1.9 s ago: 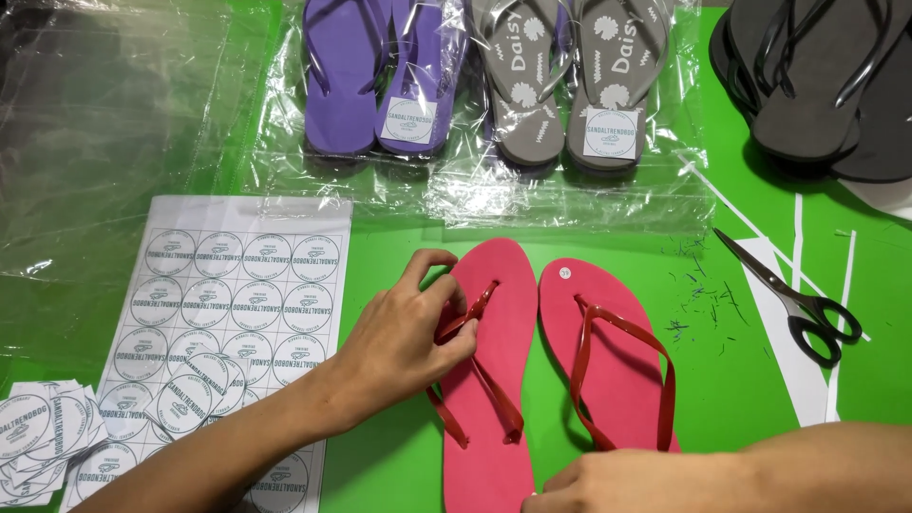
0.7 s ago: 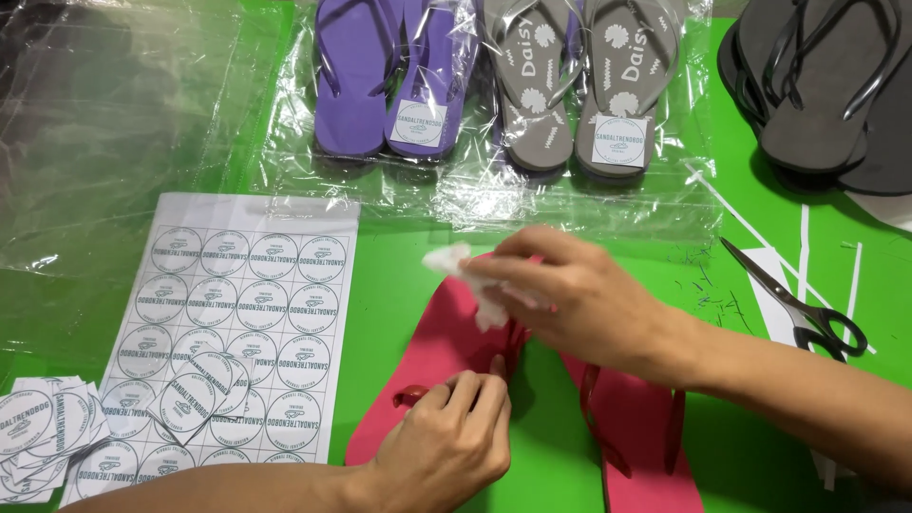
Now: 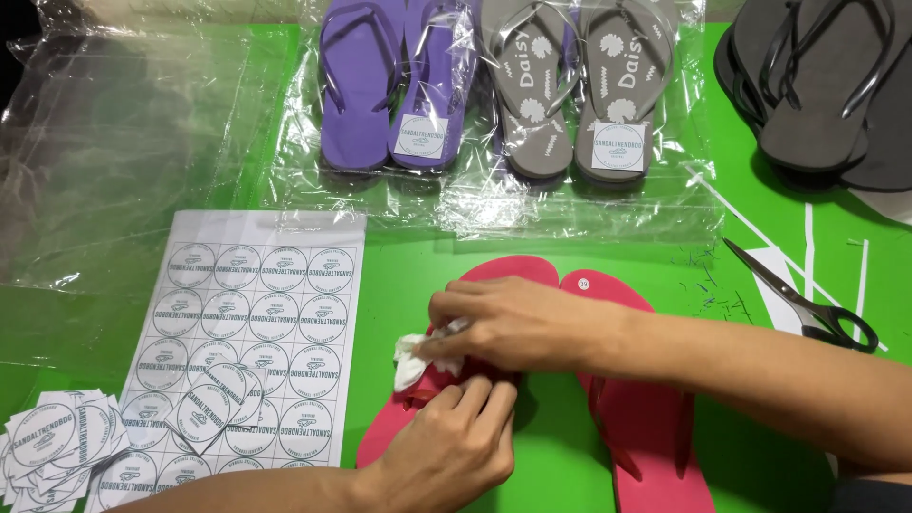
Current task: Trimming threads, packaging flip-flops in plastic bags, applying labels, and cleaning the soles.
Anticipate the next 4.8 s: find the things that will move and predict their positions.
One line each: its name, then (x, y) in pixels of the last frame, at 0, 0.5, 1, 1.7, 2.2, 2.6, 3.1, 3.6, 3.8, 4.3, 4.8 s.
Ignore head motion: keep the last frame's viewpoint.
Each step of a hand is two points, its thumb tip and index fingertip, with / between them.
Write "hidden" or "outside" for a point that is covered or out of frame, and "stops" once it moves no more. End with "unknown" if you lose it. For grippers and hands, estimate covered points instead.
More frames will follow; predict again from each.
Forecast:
red flip-flop without size sticker: (456, 368) (470, 362) (494, 322) (495, 334) (485, 338) (456, 300) (464, 306) (430, 278) (465, 338) (483, 369) (463, 399)
red flip-flop with size sticker: (636, 406) (636, 406) (636, 406) (636, 406) (636, 406) (636, 406) (636, 406) (636, 406) (636, 406) (663, 344) (637, 305)
crumpled white tissue: (425, 356) (598, 243) (643, 262) (585, 239) (527, 324) (503, 353) (445, 382) (588, 379) (703, 317) (764, 303) (738, 290)
left hand: (492, 412)/(490, 416) (528, 410)/(510, 344) (458, 286)/(474, 286) (466, 281)/(483, 286) (469, 279)/(484, 279) (438, 257)/(446, 245) (441, 258)/(448, 249) (390, 241)/(409, 241) (437, 280)/(446, 291) (497, 369)/(492, 345) (488, 395)/(451, 371)
right hand: (459, 349)/(422, 341) (622, 243)/(590, 224) (638, 267)/(643, 233) (580, 256)/(581, 233) (554, 361)/(511, 367) (526, 414)/(497, 411) (463, 458)/(428, 454) (631, 416)/(601, 397) (661, 338)/(666, 312) (704, 316)/(727, 320) (676, 284)/(687, 286)

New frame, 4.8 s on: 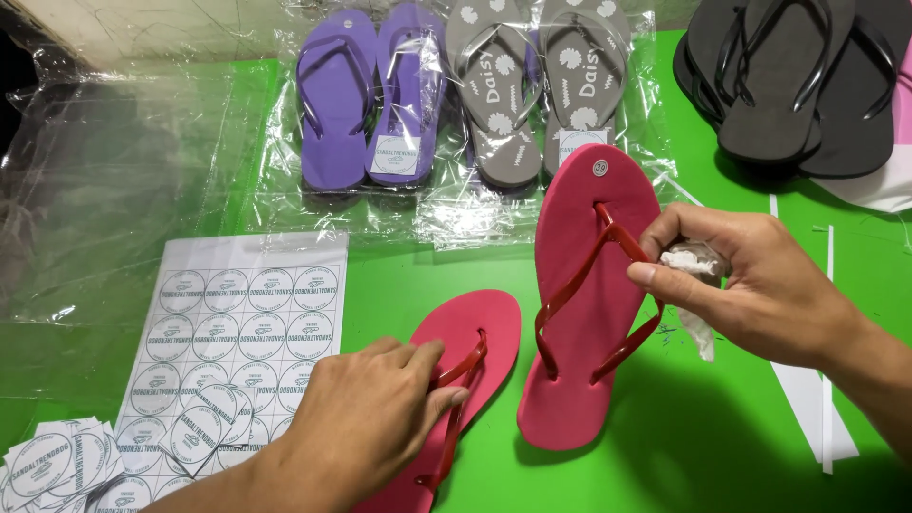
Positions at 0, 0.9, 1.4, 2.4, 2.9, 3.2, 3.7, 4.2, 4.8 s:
red flip-flop without size sticker: (435, 399) (435, 448) stops
red flip-flop with size sticker: (587, 296) (555, 308) (543, 325) (539, 331) (552, 310) (537, 282) (542, 270) (530, 278) (592, 364)
crumpled white tissue: (691, 278) (726, 219) (654, 214) (610, 279) (587, 296) (590, 308) (564, 369) (614, 358) (761, 276)
left hand: (466, 397)/(430, 375) (528, 277)/(590, 310) (504, 277)/(589, 315) (517, 286)/(578, 303) (521, 270)/(557, 288) (498, 236)/(543, 238) (507, 221)/(557, 216) (525, 240)/(523, 229) (575, 347)/(553, 347)
right hand: (634, 277)/(646, 277) (728, 212)/(724, 183) (682, 229)/(647, 209) (645, 333)/(592, 312) (610, 351)/(567, 339) (603, 376)/(568, 360) (580, 433)/(548, 422) (647, 418)/(607, 409) (780, 268)/(782, 224)

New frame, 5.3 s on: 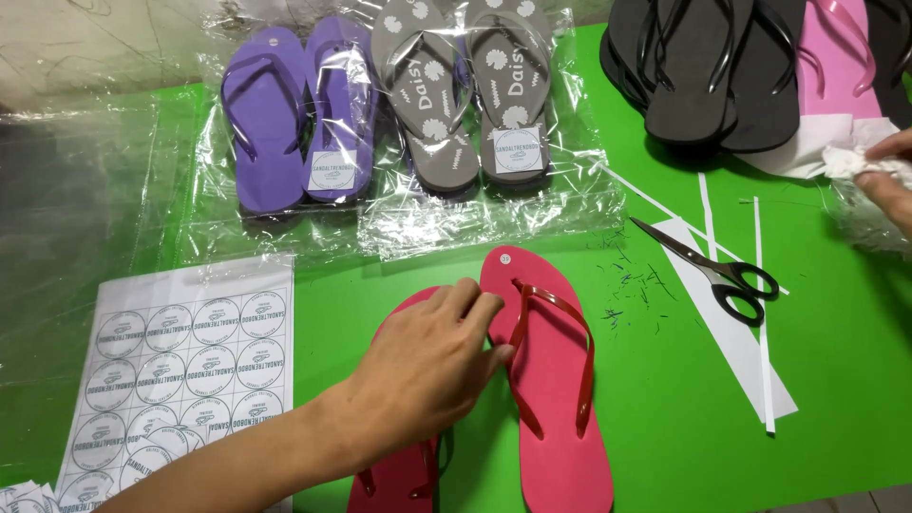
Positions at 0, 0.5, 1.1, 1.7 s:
red flip-flop without size sticker: (403, 427) (404, 421) (407, 420) (416, 401)
crumpled white tissue: (859, 171) (819, 204) stops
black scissors: (712, 268) (712, 268) (696, 265) (722, 227)
left hand: (511, 353)/(492, 317) (462, 385)/(463, 305) (490, 316)/(479, 283) (498, 290)/(485, 260)
right hand: (861, 171)/(868, 151) (793, 222)/(802, 191) (734, 298)/(737, 273) (764, 265)/(728, 225)

